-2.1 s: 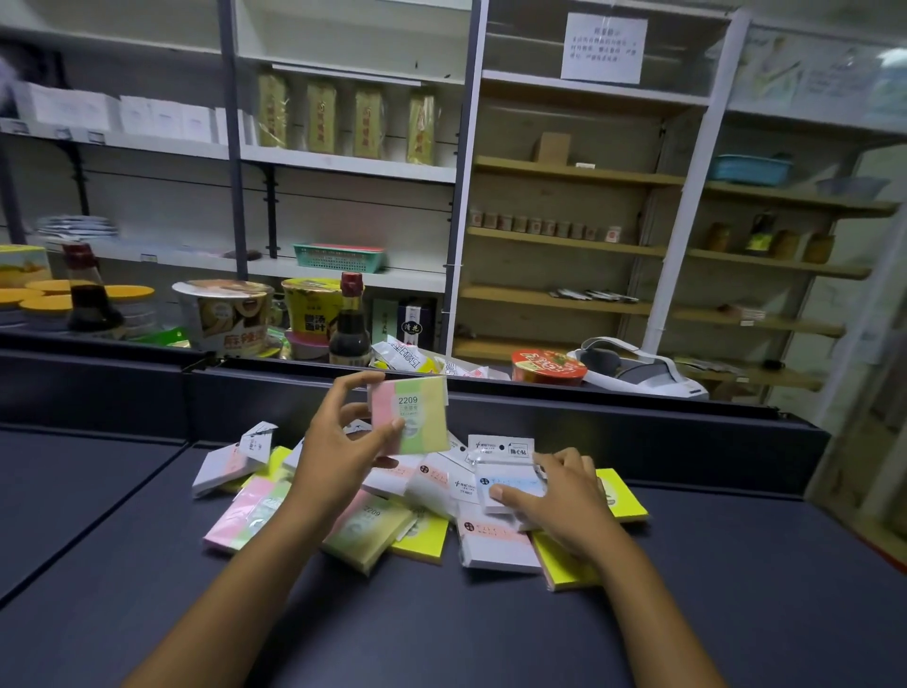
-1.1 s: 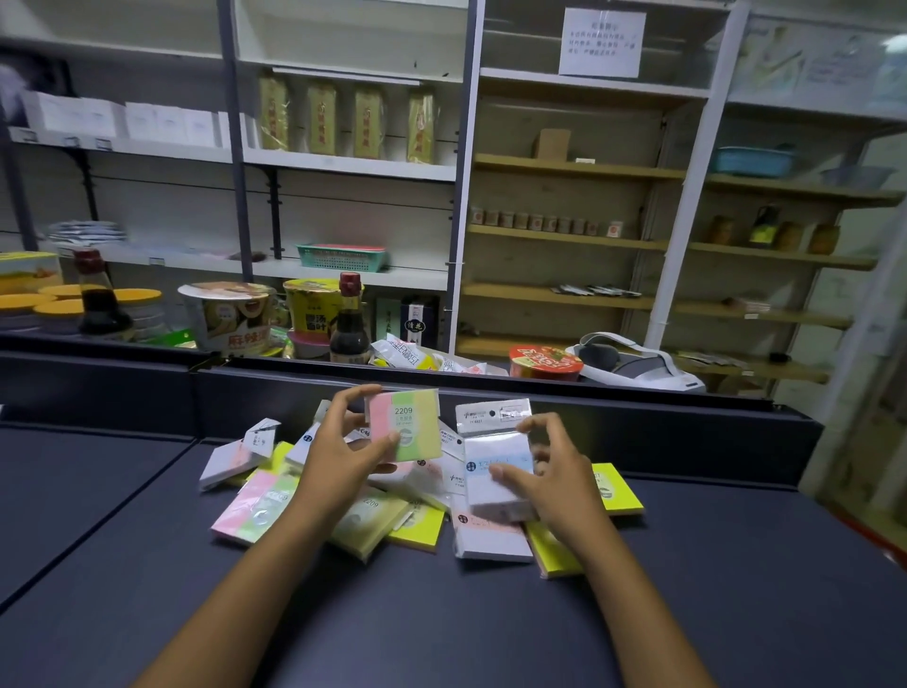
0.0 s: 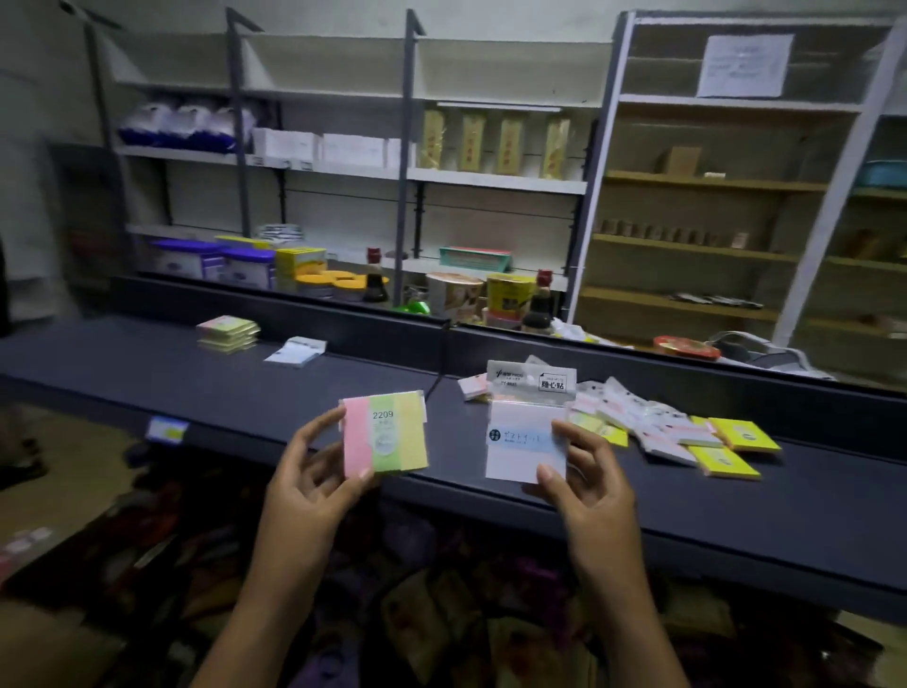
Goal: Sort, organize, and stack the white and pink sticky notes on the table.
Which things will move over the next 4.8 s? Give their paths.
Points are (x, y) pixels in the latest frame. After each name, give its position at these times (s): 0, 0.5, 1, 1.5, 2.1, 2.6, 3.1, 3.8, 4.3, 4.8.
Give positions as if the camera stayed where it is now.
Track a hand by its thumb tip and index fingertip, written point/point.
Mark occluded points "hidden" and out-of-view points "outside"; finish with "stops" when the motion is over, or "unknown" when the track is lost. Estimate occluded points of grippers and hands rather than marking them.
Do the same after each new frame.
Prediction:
pink, green and yellow sticky note pad: (384, 433) (130, 444) (111, 361) (128, 326) (151, 305) (100, 301) (169, 296) (211, 313) (190, 302) (190, 302)
white sticky note pack with blue stripe: (526, 431) (252, 415) (218, 325) (178, 289) (145, 256) (153, 272) (166, 255) (168, 244) (205, 267) (233, 317)
left hand: (375, 473)/(351, 413) (122, 495)/(108, 434) (102, 397)/(89, 352) (121, 355)/(112, 322) (150, 329)/(152, 304) (99, 328)/(94, 298) (167, 315)/(174, 294) (207, 320)/(219, 312) (220, 305)/(225, 296) (224, 313)/(232, 306)
right hand: (538, 466)/(550, 426) (341, 456)/(344, 403) (283, 375)/(285, 334) (246, 338)/(249, 305) (226, 308)/(230, 280) (211, 308)/(217, 287) (228, 296)/(240, 275) (236, 284)/(246, 262) (266, 302)/(274, 286) (282, 347)/(290, 336)

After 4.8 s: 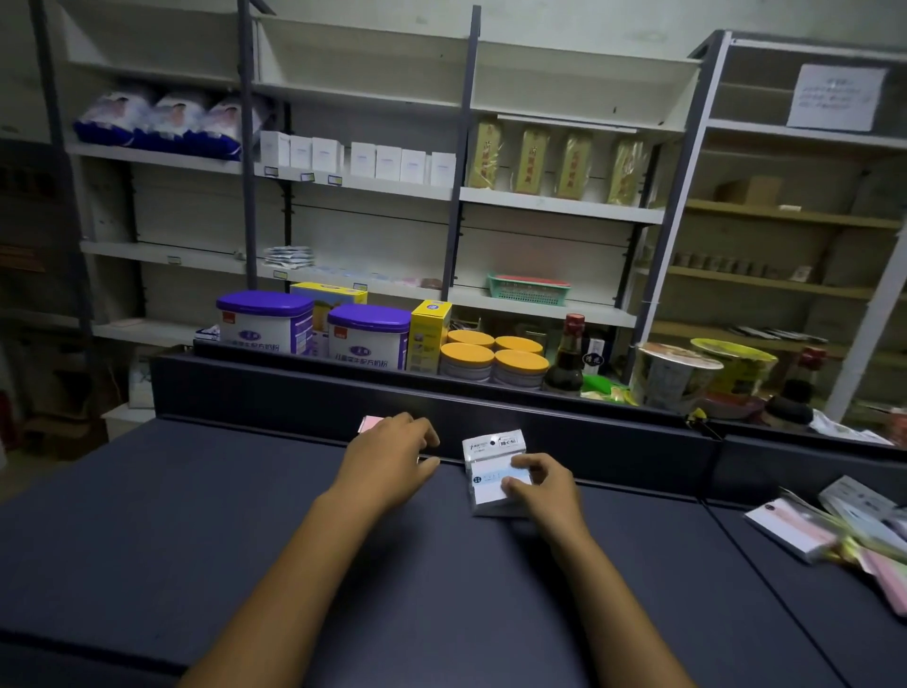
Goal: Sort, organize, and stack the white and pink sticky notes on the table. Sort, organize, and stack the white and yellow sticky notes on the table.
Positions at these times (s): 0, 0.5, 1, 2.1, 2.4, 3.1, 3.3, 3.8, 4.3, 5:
left hand: (439, 447)/(439, 431) (452, 471)/(455, 457) (640, 544)/(633, 516) outside outside outside outside outside outside outside
right hand: (505, 485)/(509, 464) (509, 487)/(514, 478) (698, 579)/(709, 536) outside outside outside outside outside outside outside

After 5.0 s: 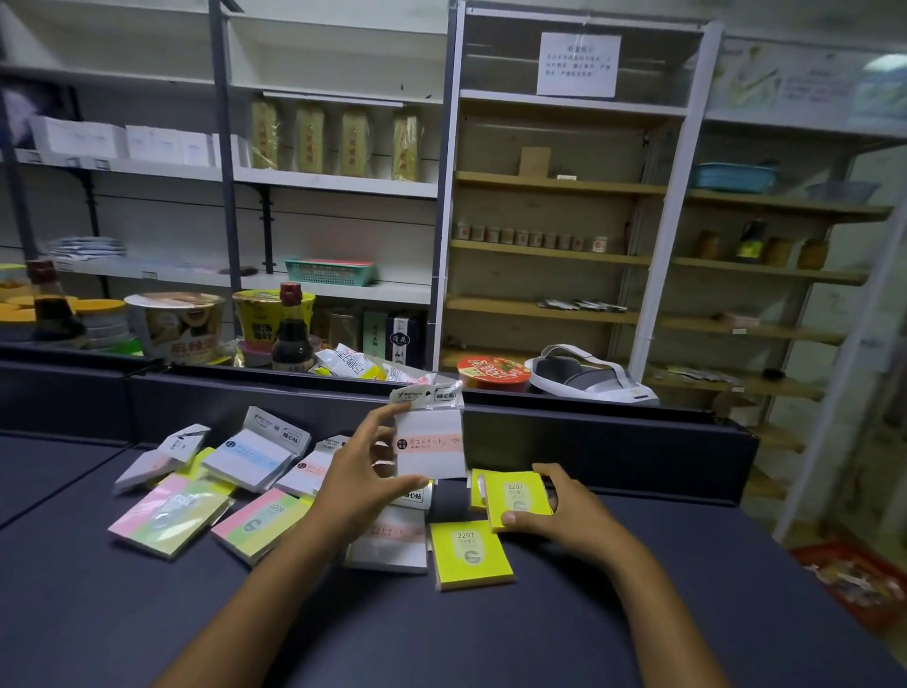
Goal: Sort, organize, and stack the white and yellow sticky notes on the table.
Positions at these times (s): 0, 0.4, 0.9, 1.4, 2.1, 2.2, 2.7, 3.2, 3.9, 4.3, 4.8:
white sticky note pack with pink stripe: (428, 437) (425, 435) (387, 465) (41, 594) outside outside outside outside outside outside outside
yellow sticky note pad: (517, 499) (525, 491) (521, 503) (401, 580) outside outside outside outside outside outside (42, 438)
left hand: (429, 481)/(412, 407) (426, 478)/(407, 405) (388, 519)/(358, 429) outside unknown
right hand: (502, 518)/(530, 464) (509, 516)/(537, 464) (522, 513)/(536, 462) (422, 609)/(449, 542) outside outside outside outside outside outside (15, 444)/(28, 417)

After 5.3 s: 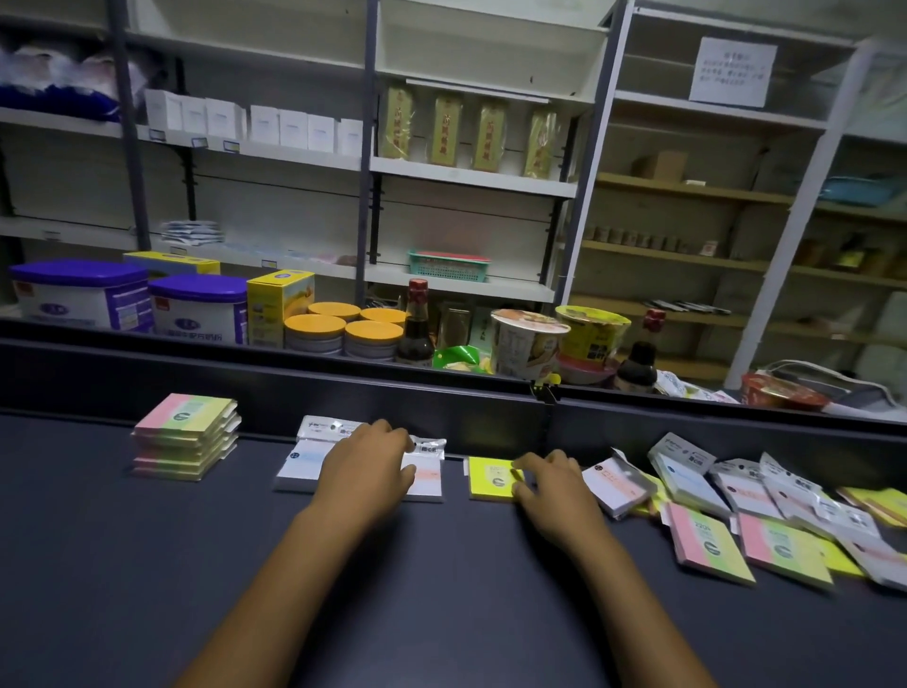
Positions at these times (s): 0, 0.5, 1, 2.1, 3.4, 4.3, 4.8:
white sticky note pack with pink stripe: (794, 496) (794, 496) (794, 496) (794, 496) (845, 467) (846, 490) outside
yellow sticky note pad: (884, 505) (884, 505) (884, 505) (884, 505) (905, 513) outside outside
left hand: (412, 452)/(414, 433) (577, 473)/(568, 450) (839, 537)/(819, 512) (831, 487)/(810, 465) (869, 479)/(847, 465) (874, 533)/(860, 498) outside
right hand: (517, 477)/(512, 461) (667, 502)/(670, 470) outside outside outside outside outside

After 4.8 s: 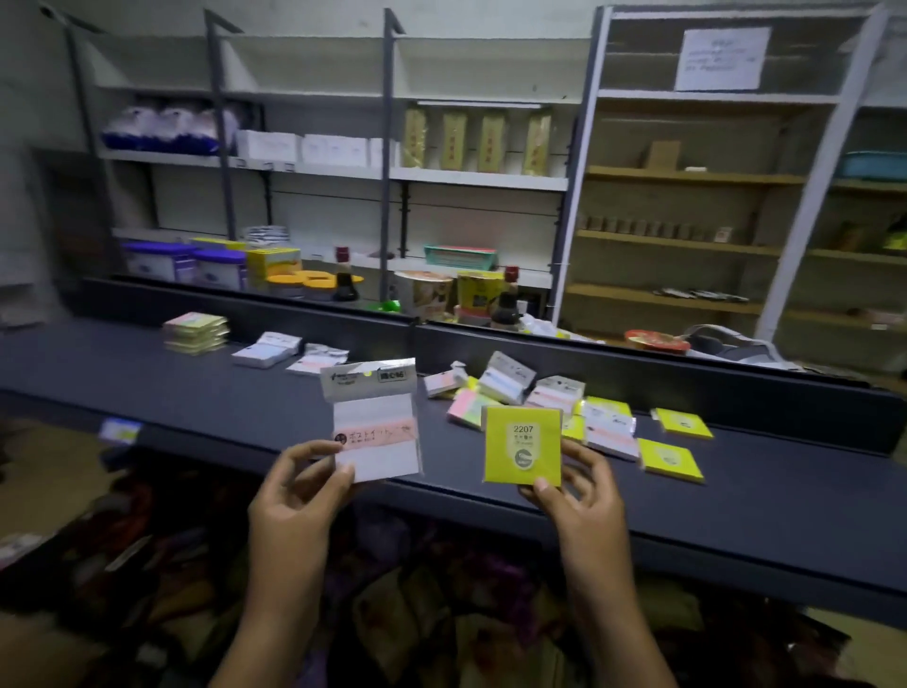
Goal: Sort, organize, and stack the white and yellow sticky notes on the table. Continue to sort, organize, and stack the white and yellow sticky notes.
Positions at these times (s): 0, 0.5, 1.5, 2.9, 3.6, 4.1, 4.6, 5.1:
white sticky note pack with pink stripe: (376, 427) (200, 449) (275, 336) (323, 355) stops
yellow sticky note pad: (523, 445) (385, 456) (376, 340) (366, 368) stops
left hand: (349, 466)/(341, 452) (120, 505)/(114, 471) (238, 344)/(236, 327) (293, 347)/(296, 335) (306, 350)/(306, 340) (412, 391)/(415, 379) (516, 436)/(514, 425) (526, 396)/(524, 393)
right hand: (538, 478)/(555, 445) (391, 495)/(418, 449) (371, 357)/(378, 328) (358, 355)/(374, 334) (385, 364)/(402, 345) (496, 415)/(524, 393) (619, 472)/(660, 445) (616, 430)/(640, 408)

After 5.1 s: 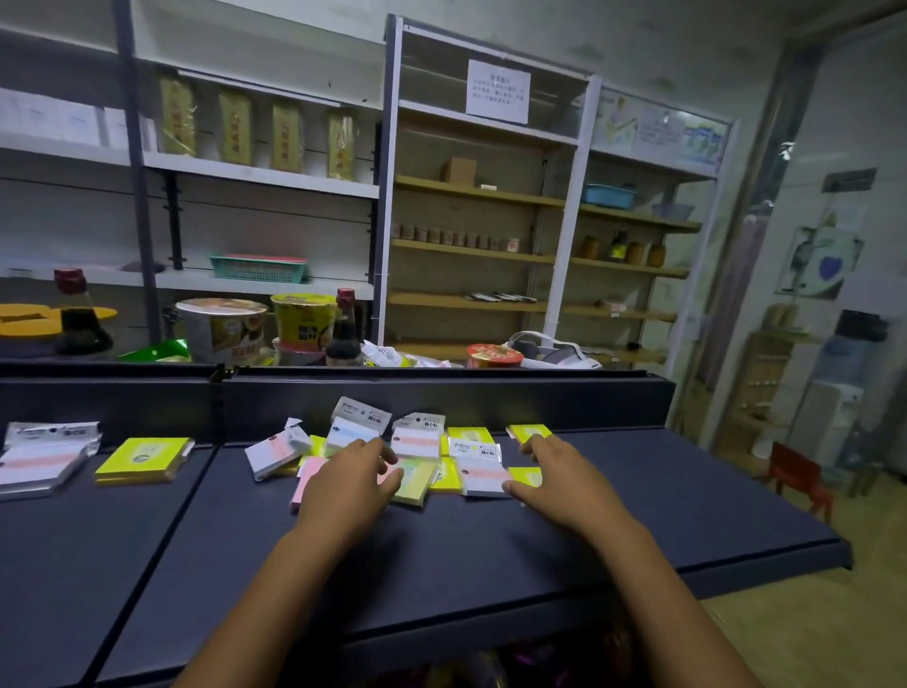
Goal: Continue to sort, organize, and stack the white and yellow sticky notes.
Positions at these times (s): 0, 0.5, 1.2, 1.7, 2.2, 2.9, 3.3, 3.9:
white sticky note pack with pink stripe: (417, 438) (417, 438) (426, 434) (414, 389) (411, 389) (400, 389) (366, 435) outside
yellow sticky note pad: (469, 436) (469, 436) (469, 436) (469, 436) (473, 442) (483, 404) (475, 422) (277, 591)
left hand: (401, 461)/(396, 455) (417, 435)/(410, 423) (421, 435)/(407, 414) (407, 398)/(395, 383) (401, 398)/(393, 382) (389, 398)/(373, 381) (357, 455)/(361, 445) outside
right hand: (504, 477)/(519, 444) (495, 435)/(503, 414) (474, 416)/(478, 400) (483, 420)/(485, 409) (475, 446)/(480, 424) (488, 408)/(495, 375) (489, 438)/(496, 398) (307, 626)/(311, 560)

